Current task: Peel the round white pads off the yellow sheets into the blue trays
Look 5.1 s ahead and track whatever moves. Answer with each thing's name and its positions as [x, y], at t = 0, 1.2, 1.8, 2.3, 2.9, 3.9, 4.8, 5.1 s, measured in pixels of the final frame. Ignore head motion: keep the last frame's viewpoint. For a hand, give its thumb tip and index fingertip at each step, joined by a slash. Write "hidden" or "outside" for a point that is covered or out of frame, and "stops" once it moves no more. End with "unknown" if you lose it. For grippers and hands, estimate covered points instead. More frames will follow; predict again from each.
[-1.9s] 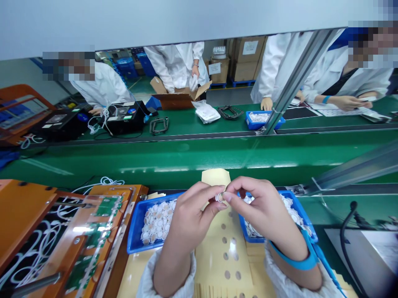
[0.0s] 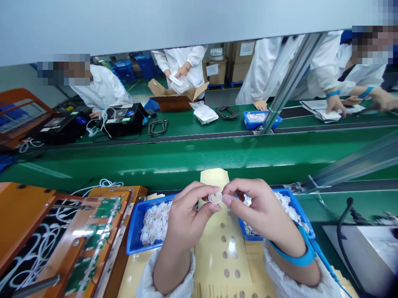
small round white plastic piece: [215, 198] [163, 193] hidden hidden hidden hidden hidden hidden
yellow backing sheet with round pads: [221, 237] [221, 237] [221, 237] [221, 230] [222, 233] [223, 231] hidden [220, 203]
left hand: [221, 203]/[220, 191] [171, 187]/[168, 187] [213, 197]/[203, 190] [215, 199]/[206, 188] [218, 199]/[216, 195] [222, 197]/[217, 177] [194, 175]/[177, 157] [223, 206]/[195, 158]
right hand: [221, 196]/[223, 207] [228, 191]/[223, 190] [230, 189]/[226, 189] [229, 192]/[225, 194] [221, 202]/[228, 214] [232, 190]/[258, 208] [222, 193]/[232, 201] [222, 196]/[241, 209]

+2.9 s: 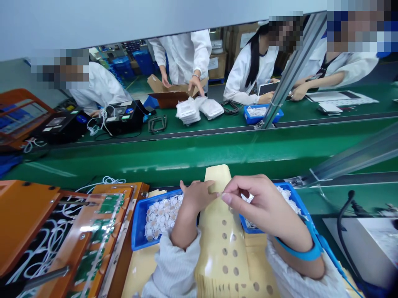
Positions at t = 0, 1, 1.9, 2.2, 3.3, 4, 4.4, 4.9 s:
yellow backing sheet with round pads: [221, 225] [221, 223] [205, 184] [213, 192] [216, 207] [210, 218] [208, 220] [206, 216]
left hand: [218, 193]/[217, 190] [222, 191]/[217, 172] [193, 170]/[176, 153] [222, 199]/[193, 152] [212, 196]/[213, 199] [209, 201]/[214, 203] [209, 201]/[217, 199] [201, 192]/[206, 185]
right hand: [220, 195]/[226, 206] [231, 184]/[257, 201] [221, 187]/[231, 194] [221, 189]/[239, 202] [221, 189]/[220, 168] [216, 191]/[211, 190] [219, 188]/[217, 193] [237, 176]/[238, 180]

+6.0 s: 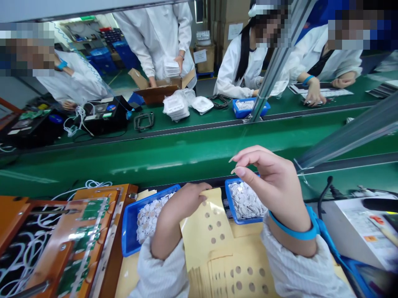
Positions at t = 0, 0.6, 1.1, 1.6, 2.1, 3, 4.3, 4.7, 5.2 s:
yellow backing sheet with round pads: [206, 225] [214, 213] [210, 209] stops
small round white plastic piece: hidden hidden hidden hidden hidden [214, 184] [212, 182] [209, 179] [205, 179]
thin translucent adhesive pad: [233, 172] [231, 172] [239, 171] [240, 172] [242, 171] [230, 174] [219, 180] [220, 177] [220, 176]
left hand: [202, 195]/[212, 188] [209, 187]/[216, 179] [212, 194]/[216, 196] [259, 223]/[252, 206] [259, 218]/[254, 208] [211, 184]/[215, 180] [217, 187]/[213, 176] [212, 183]/[209, 176] [208, 178]/[204, 177]
right hand: [234, 166]/[236, 170] [231, 167]/[235, 171] [238, 166]/[242, 171] [239, 165]/[243, 172] [242, 165]/[246, 172] [230, 168]/[234, 174] [221, 174]/[222, 181] [222, 172]/[225, 178] [222, 172]/[225, 177]

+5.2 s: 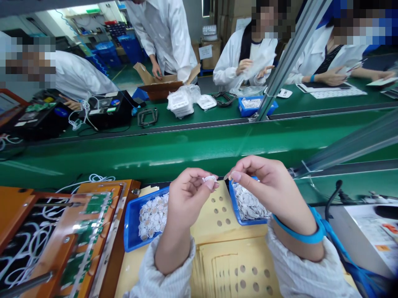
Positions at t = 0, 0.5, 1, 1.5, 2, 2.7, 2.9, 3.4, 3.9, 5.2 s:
small round white plastic piece: [210, 179] [208, 177] [208, 177] [208, 176] [209, 177] [209, 176] [210, 175] [222, 205] [230, 219] [242, 246]
left hand: [213, 178]/[210, 177] [211, 178]/[210, 174] [210, 178]/[209, 172] [211, 177]/[209, 171] [211, 177]/[209, 171] [212, 176]/[210, 171] [214, 178]/[211, 167] [223, 211]/[230, 196] [229, 224]/[240, 209] [243, 247]/[253, 248]

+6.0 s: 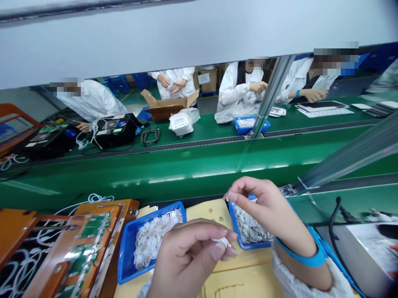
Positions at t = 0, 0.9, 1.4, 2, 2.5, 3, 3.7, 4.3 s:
small round white plastic piece: [222, 243] [218, 235] stops
left hand: [225, 243]/[228, 238] [225, 236]/[230, 228] [221, 235]/[229, 233] [221, 233]/[227, 227] [222, 233]/[228, 225] [222, 232]/[228, 228] stops

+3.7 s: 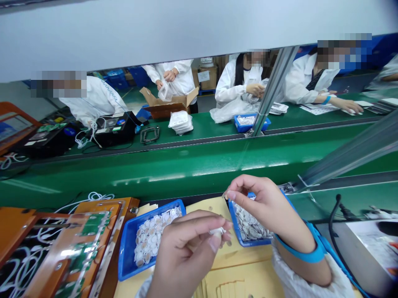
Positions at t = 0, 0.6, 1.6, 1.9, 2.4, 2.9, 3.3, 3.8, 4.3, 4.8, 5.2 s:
small round white plastic piece: [217, 232] [217, 232] [217, 231] [216, 231] [216, 230] [217, 230] [215, 218] [212, 209] stops
thin translucent adhesive pad: [225, 195] [224, 195] [225, 194] [225, 194] [225, 194] [225, 195] [227, 193] [224, 213] [216, 211] stops
left hand: [219, 233]/[227, 225] [219, 231]/[228, 225] [219, 232]/[231, 226] [218, 231]/[230, 224] [217, 230]/[228, 223] [219, 229]/[227, 223] [217, 221]/[220, 206] [218, 214]/[216, 197] [217, 214]/[216, 195] stops
right hand: [227, 191]/[229, 199] [227, 191]/[230, 199] [227, 191]/[230, 199] [228, 191]/[229, 199] [227, 191]/[229, 199] [227, 191]/[229, 199] [230, 191]/[232, 197] [239, 227]/[231, 235] [226, 221]/[224, 232] [233, 222]/[222, 230] [231, 222]/[223, 233]

